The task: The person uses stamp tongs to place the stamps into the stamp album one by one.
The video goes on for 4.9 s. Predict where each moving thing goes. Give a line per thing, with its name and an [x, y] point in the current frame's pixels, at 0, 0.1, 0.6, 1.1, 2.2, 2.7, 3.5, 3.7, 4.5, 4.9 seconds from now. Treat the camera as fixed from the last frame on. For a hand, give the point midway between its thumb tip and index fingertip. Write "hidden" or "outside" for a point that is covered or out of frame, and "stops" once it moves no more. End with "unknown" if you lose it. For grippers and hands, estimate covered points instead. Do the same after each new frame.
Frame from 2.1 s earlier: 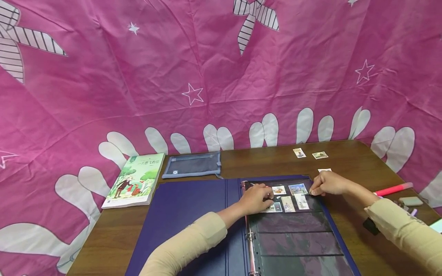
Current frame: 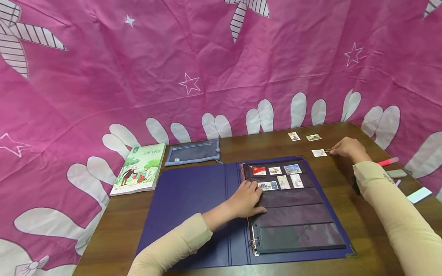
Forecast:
metal stamp tongs: [328, 151] [327, 152] [328, 151] [295, 163] [279, 187] [278, 192] [278, 195] [278, 194] [301, 134] [299, 135]
white stamp with pale picture: [319, 153] [319, 153] [318, 152] [283, 167] [270, 190] [269, 198] [268, 201] stops
left hand: [262, 204] [261, 204] [263, 203] [263, 199] [262, 193] stops
right hand: [331, 151] [330, 152] [330, 150] [298, 163] [280, 186] [280, 192] [279, 195] [280, 193] [303, 134] [300, 135]

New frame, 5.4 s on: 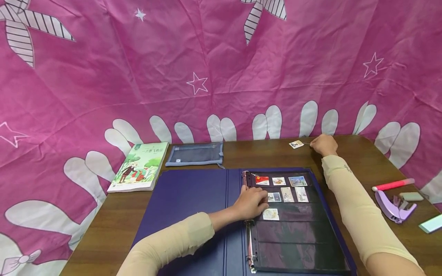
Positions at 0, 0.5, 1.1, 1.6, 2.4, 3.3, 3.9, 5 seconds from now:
metal stamp tongs: [308, 144] [309, 147] [301, 146] [299, 138] [294, 186] [297, 202] [310, 162] [331, 148]
upright cream portrait stamp: [296, 144] [296, 144] [291, 146] [289, 141] [286, 193] [288, 211] stops
right hand: [310, 144] [311, 147] [305, 146] [301, 138] [296, 185] [298, 202] [313, 163] [334, 149]

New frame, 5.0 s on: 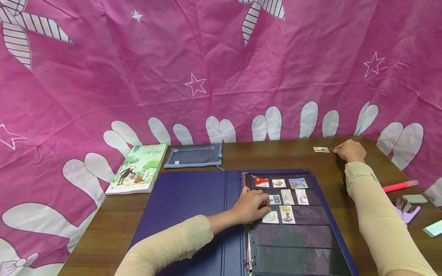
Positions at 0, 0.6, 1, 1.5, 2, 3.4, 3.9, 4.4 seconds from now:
metal stamp tongs: [332, 150] [330, 140] [320, 159] [313, 198] [315, 204] [318, 205] [318, 205] [316, 185]
olive green landscape stamp: [321, 150] [318, 142] [306, 164] [303, 204] [306, 212] [310, 216] stops
right hand: [335, 150] [334, 142] [323, 160] [316, 198] [318, 203] [319, 204] [320, 204] [319, 185]

